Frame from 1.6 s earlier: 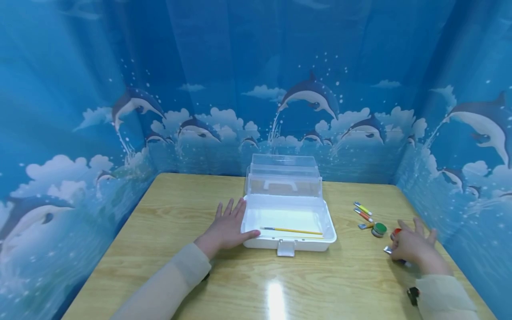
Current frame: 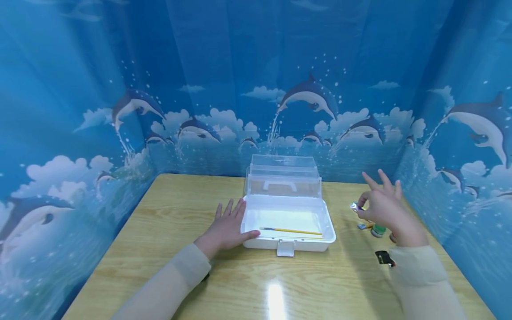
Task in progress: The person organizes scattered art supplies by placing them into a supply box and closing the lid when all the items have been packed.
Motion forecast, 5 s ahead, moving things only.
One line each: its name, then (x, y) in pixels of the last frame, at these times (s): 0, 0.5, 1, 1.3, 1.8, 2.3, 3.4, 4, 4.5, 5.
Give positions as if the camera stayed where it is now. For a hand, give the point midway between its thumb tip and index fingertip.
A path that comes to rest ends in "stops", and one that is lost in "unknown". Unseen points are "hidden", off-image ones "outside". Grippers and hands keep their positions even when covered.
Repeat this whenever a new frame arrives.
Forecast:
dark blue paint tube: (358, 208) (340, 195) (323, 188) (315, 187) (306, 191) (303, 197) (308, 203) stops
right hand: (358, 214) (341, 201) (325, 193) (317, 192) (308, 196) (304, 201) (312, 201) (321, 199) (333, 200) (351, 201)

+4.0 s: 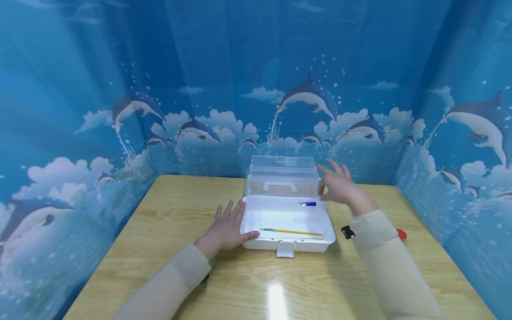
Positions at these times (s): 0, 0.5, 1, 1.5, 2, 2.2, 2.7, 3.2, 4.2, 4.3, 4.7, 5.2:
red paint tube: (362, 216) (362, 216) (362, 216) (362, 216) (362, 216) (362, 216) (362, 216) (361, 215) (357, 215) (357, 215) (356, 212) (357, 206)
right hand: (320, 200) (332, 201) (350, 201) (359, 207) (361, 210) (363, 211) (364, 214) (364, 219) (361, 220) (361, 220) (363, 220) (362, 213)

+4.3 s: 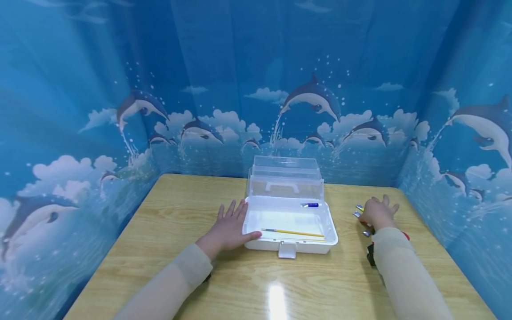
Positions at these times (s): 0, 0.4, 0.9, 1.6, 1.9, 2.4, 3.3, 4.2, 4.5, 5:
red paint tube: (360, 217) (359, 214) (360, 207) (361, 201) (359, 197) (351, 189) (327, 183) (305, 187) (299, 191) (292, 197)
right hand: (364, 222) (366, 222) (365, 215) (363, 208) (362, 203) (354, 197) (330, 191) (308, 194) (302, 197) (296, 203)

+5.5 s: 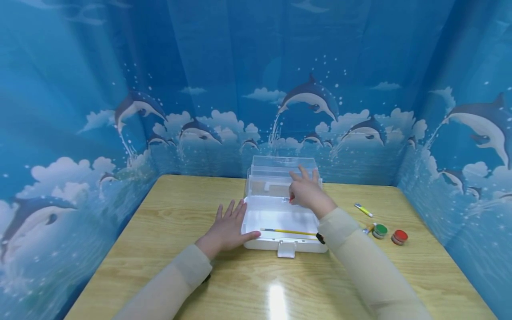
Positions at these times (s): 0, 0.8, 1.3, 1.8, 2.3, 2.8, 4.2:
right hand: (292, 205) (292, 206) (297, 203) (305, 200) (321, 197) (335, 198) (360, 203)

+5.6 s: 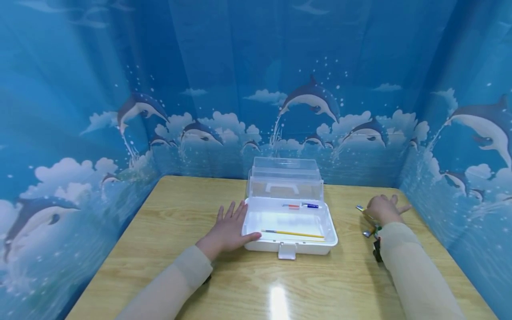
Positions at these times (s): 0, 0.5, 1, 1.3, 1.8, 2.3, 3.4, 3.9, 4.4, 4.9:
yellow paint tube: (363, 211) (363, 210) (361, 211) (357, 212) (357, 209) (358, 202) (337, 184) (317, 183) (302, 184) (289, 189)
right hand: (366, 212) (370, 218) (367, 219) (362, 219) (363, 218) (364, 211) (342, 194) (323, 193) (307, 194) (294, 197)

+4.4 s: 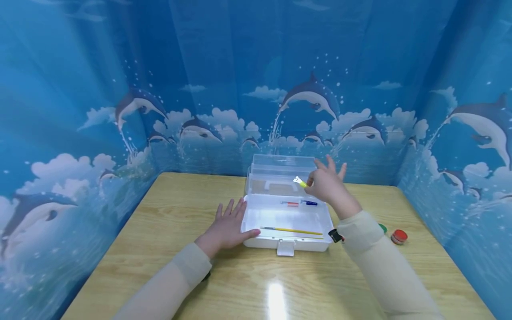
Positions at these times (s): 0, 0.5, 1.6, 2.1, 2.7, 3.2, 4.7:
yellow paint tube: (302, 182) (288, 187) (272, 197) stops
right hand: (307, 192) (293, 194) (277, 203) (276, 202) (280, 199) (286, 197) (329, 208)

